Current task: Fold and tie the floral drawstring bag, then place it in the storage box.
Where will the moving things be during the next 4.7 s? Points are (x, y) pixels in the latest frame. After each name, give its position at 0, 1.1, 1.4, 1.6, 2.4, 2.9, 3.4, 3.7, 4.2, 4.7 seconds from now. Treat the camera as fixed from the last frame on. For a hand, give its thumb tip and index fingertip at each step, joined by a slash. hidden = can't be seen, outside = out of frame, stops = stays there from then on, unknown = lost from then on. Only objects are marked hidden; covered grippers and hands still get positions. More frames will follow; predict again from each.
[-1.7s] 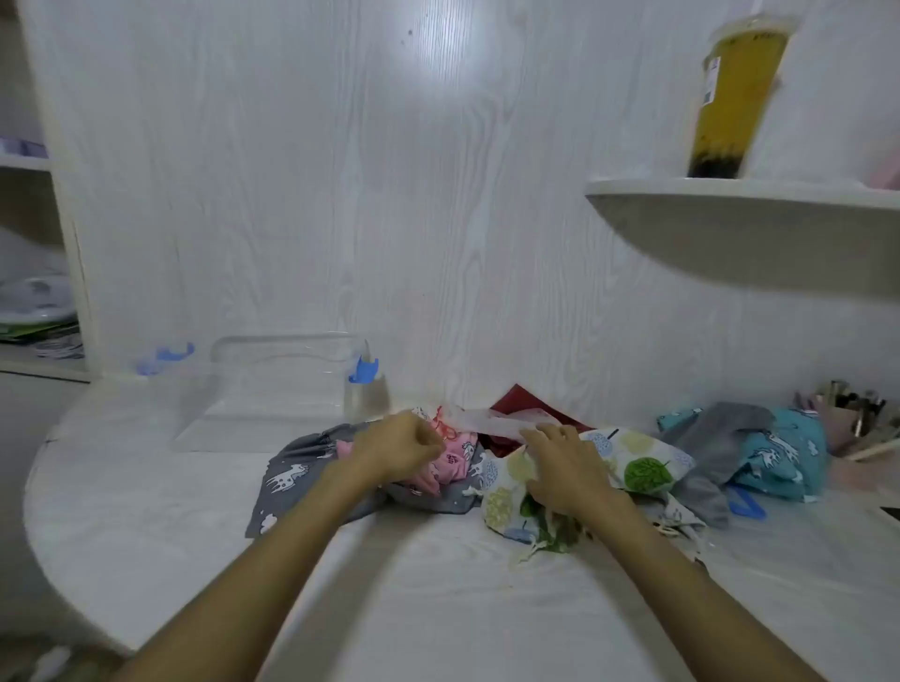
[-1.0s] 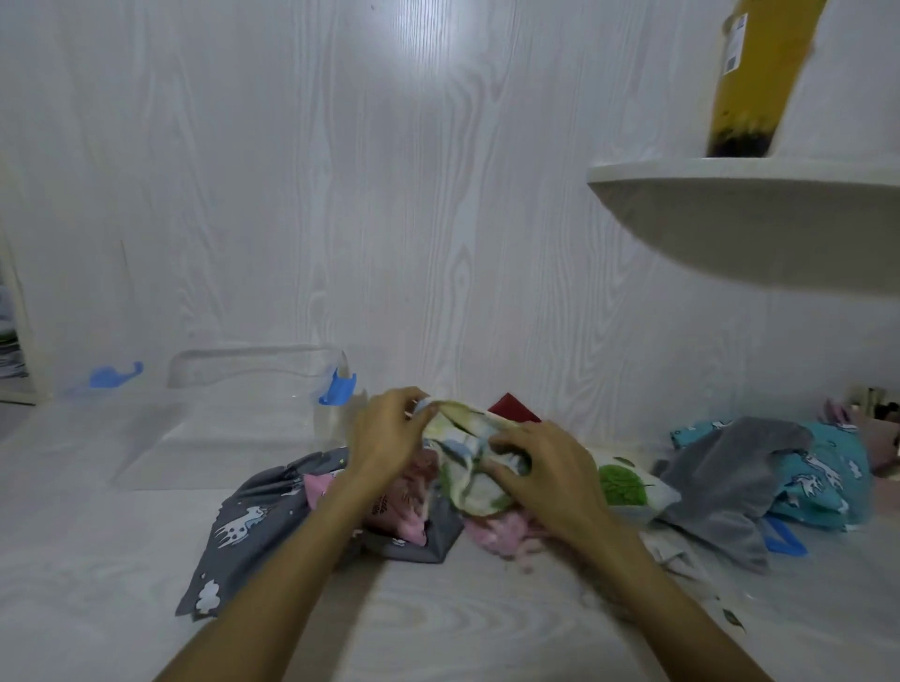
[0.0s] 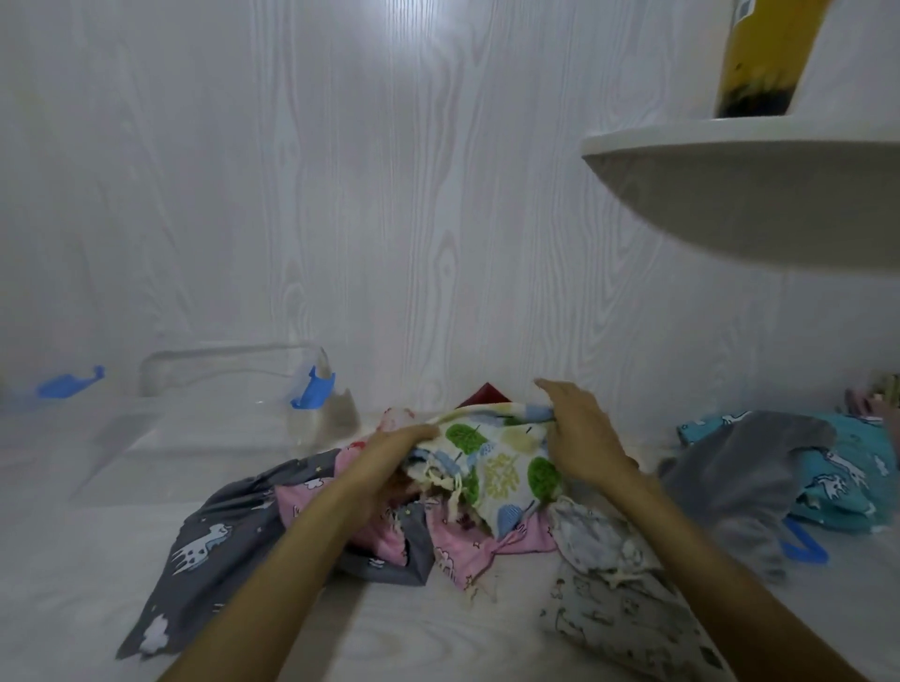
floral drawstring bag with green and blue print: (492, 461) (516, 455) (525, 454) (531, 454) (527, 448) (528, 455) (502, 447) (518, 434) (526, 440) (501, 440)
left hand: (441, 431)/(445, 446) (428, 433)/(456, 465) (482, 471)/(498, 469) (503, 502)/(508, 499) (381, 441)/(366, 454) (416, 497)/(410, 438) (445, 441)/(434, 464) (463, 413)/(442, 441) (419, 384)/(413, 417) (454, 488)/(446, 455)
right hand: (547, 423)/(540, 380) (532, 454)/(515, 473) (538, 454)/(525, 481) (552, 435)/(535, 458) (655, 436)/(644, 450) (596, 462)/(592, 442) (527, 429)/(530, 441) (535, 394)/(540, 412) (567, 403)/(573, 418) (510, 491)/(527, 461)

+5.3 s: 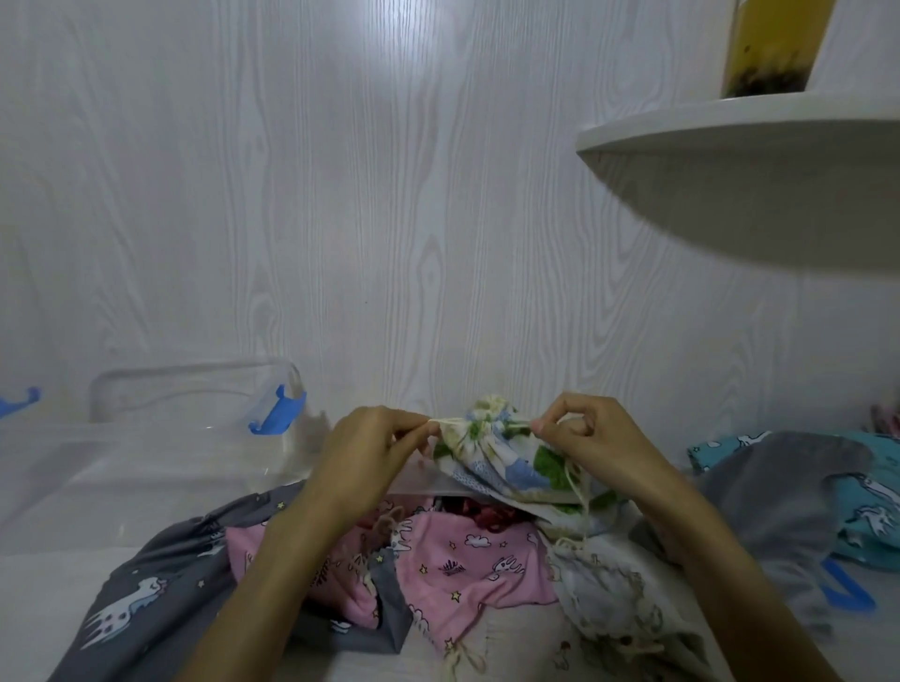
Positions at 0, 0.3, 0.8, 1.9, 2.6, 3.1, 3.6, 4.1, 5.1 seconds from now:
floral drawstring bag with green and blue print: (513, 464) (494, 470) (500, 477) (512, 447) (548, 500) (509, 490) (514, 489) (520, 479) (501, 485)
left hand: (441, 422)/(432, 452) (418, 438)/(419, 421) (431, 428)/(443, 463) (409, 343)/(425, 348) (518, 475)/(527, 490) (465, 439)/(496, 468) (461, 438)/(490, 456) (457, 412)/(476, 423) (467, 434)/(464, 420)
right hand: (526, 420)/(543, 442) (507, 441)/(516, 457) (500, 450)/(510, 470) (529, 443)/(540, 463) (479, 330)/(498, 370) (489, 436)/(463, 430) (489, 415)/(488, 427) (547, 390)/(563, 451) (475, 438)/(466, 448)

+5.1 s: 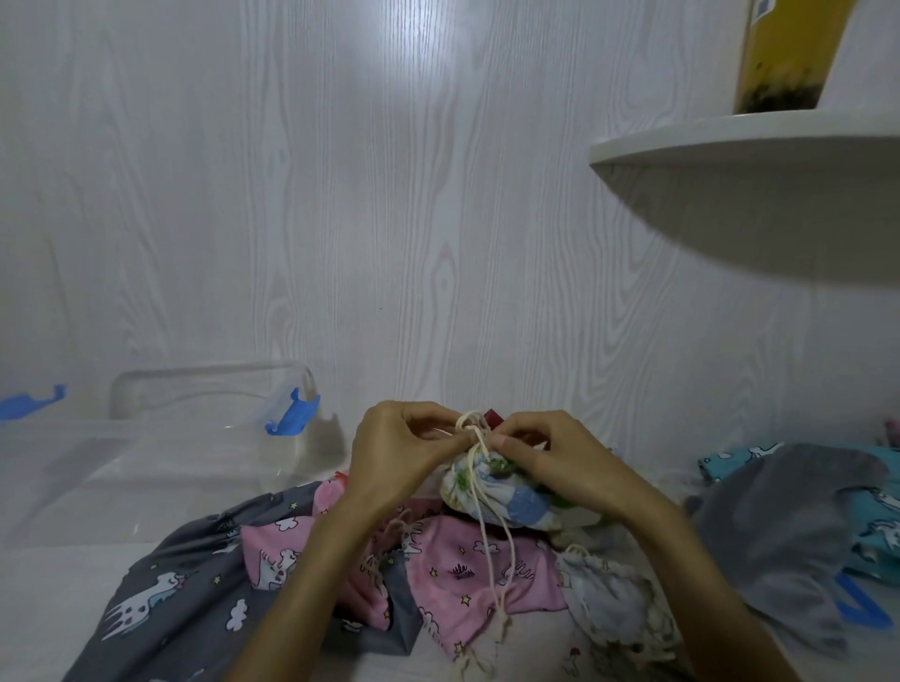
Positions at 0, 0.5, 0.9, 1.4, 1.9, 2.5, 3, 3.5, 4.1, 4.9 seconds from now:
floral drawstring bag with green and blue print: (513, 489) (517, 489) (519, 492) (516, 489) (523, 474) (529, 470) (540, 474) (524, 486) (499, 476) (499, 474)
left hand: (480, 438)/(477, 424) (483, 437)/(485, 419) (483, 441)/(493, 424) (495, 418)/(506, 428) (486, 401)/(502, 419) (456, 394)/(463, 416) (454, 389)/(462, 410) (471, 404)/(482, 421) (449, 428)/(459, 431) (428, 408)/(444, 404)
right hand: (487, 443)/(478, 452) (485, 439)/(479, 434) (484, 444)/(480, 441) (535, 417)/(539, 423) (546, 417)/(563, 421) (576, 364)/(595, 373) (590, 412)/(552, 372) (507, 440)/(505, 447) (505, 506)/(516, 521) (488, 467)/(499, 486)

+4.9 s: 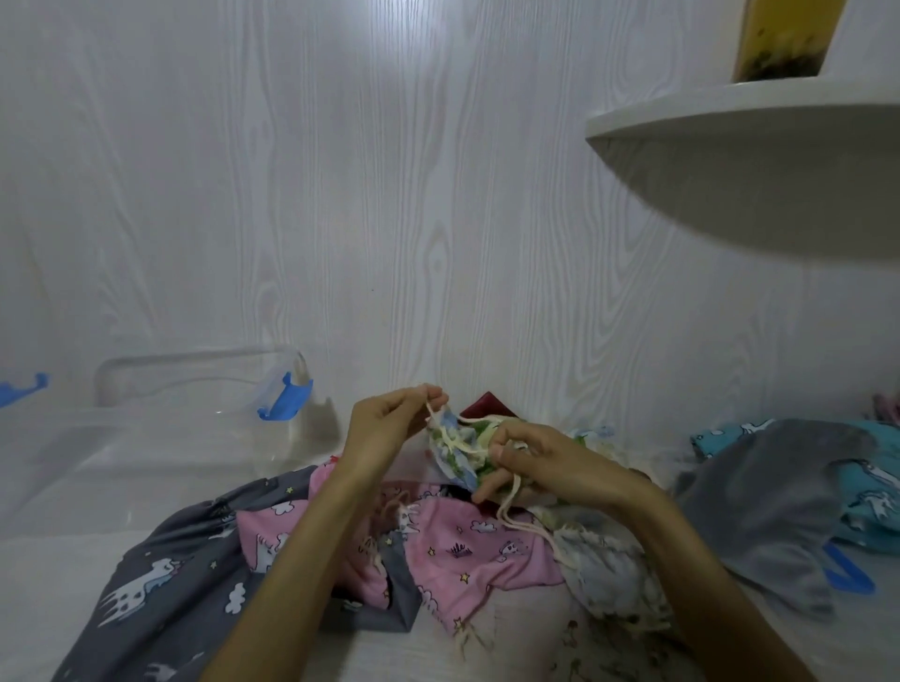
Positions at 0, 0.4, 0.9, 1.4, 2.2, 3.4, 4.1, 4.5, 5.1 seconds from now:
floral drawstring bag with green and blue print: (495, 453) (512, 469) (561, 493) (535, 491) (531, 477) (532, 464) (547, 467) (550, 472) (576, 404)
left hand: (423, 389)/(439, 385) (449, 401)/(472, 407) (548, 500)/(536, 531) (506, 427)/(511, 470) (485, 439)/(491, 426) (472, 404)/(478, 391) (456, 429)/(455, 434) (478, 500)/(506, 434) (500, 376)/(475, 369)
right hand: (484, 446)/(496, 465) (513, 452)/(518, 467) (501, 384)/(502, 421) (526, 455)/(486, 410) (488, 431)/(471, 422) (508, 402)/(512, 402) (527, 422)/(526, 433) (589, 484)/(559, 413) (593, 385)/(594, 388)

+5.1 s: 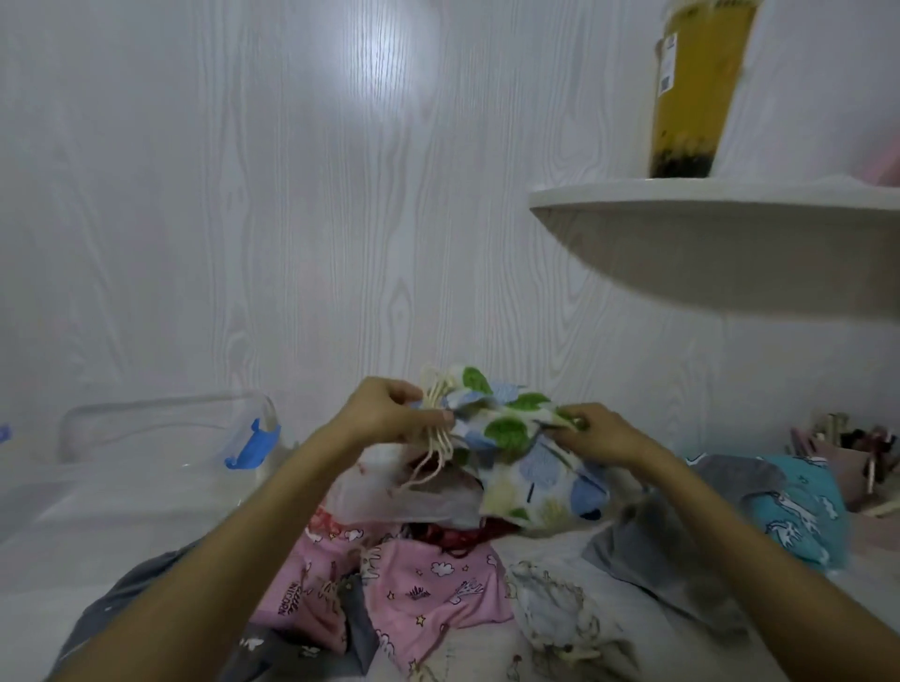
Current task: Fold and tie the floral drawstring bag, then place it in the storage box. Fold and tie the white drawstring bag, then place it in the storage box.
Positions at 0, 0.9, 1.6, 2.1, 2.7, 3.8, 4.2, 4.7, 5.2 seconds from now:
floral drawstring bag with green and blue print: (520, 450) (221, 303) (188, 488) (174, 498) stops
white translucent bag with red drawstring: (401, 492) (401, 492) (401, 492) (402, 488) (435, 482) (440, 412) (443, 530) (452, 524) (465, 499)
left hand: (453, 425)/(429, 420) (165, 301)/(184, 279) (185, 419)/(171, 456) (343, 476)/(319, 508) (392, 460)/(410, 462) (402, 360)/(405, 354) (373, 607)/(399, 553) (385, 582)/(385, 589) (393, 503)/(404, 517)
right hand: (540, 429)/(542, 432) (250, 300)/(250, 303) (258, 431)/(244, 428) (428, 517)/(408, 483) (462, 458)/(457, 410) (486, 375)/(491, 337) (512, 619)/(479, 565) (486, 573)/(512, 615) (528, 507)/(531, 518)

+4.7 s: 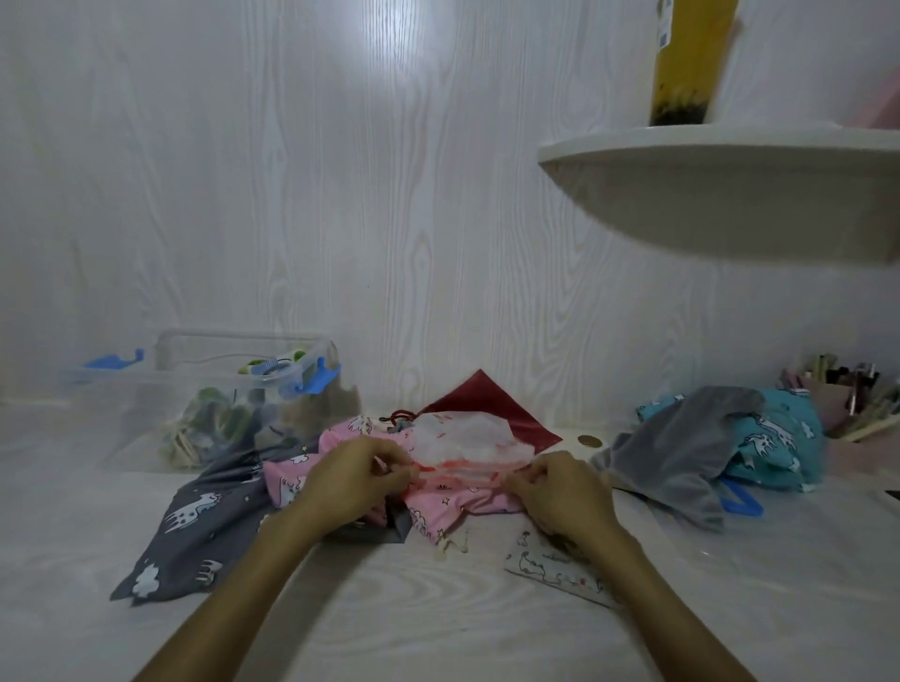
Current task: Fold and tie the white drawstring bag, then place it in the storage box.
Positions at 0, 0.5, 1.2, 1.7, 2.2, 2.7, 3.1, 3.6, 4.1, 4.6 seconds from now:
white translucent bag with red drawstring: (468, 447) (480, 421) (467, 432) (485, 420) (486, 429) (481, 431) (482, 431) (476, 403) stops
left hand: (415, 473)/(415, 477) (420, 412)/(429, 424) (430, 419)/(433, 427) (416, 412)/(426, 418) (385, 398)/(369, 419) (387, 426)/(377, 416) (482, 471)/(468, 491) (420, 357)/(438, 373) (430, 358)/(422, 358) (441, 349)/(465, 376)
right hand: (498, 469)/(520, 503) (534, 419)/(536, 428) (480, 458)/(505, 434) (563, 426)/(559, 422) (599, 408)/(620, 426) (614, 453)/(617, 464) (506, 467)/(522, 487) (499, 361)/(499, 384) (486, 360)/(507, 349) (471, 359)/(481, 349)

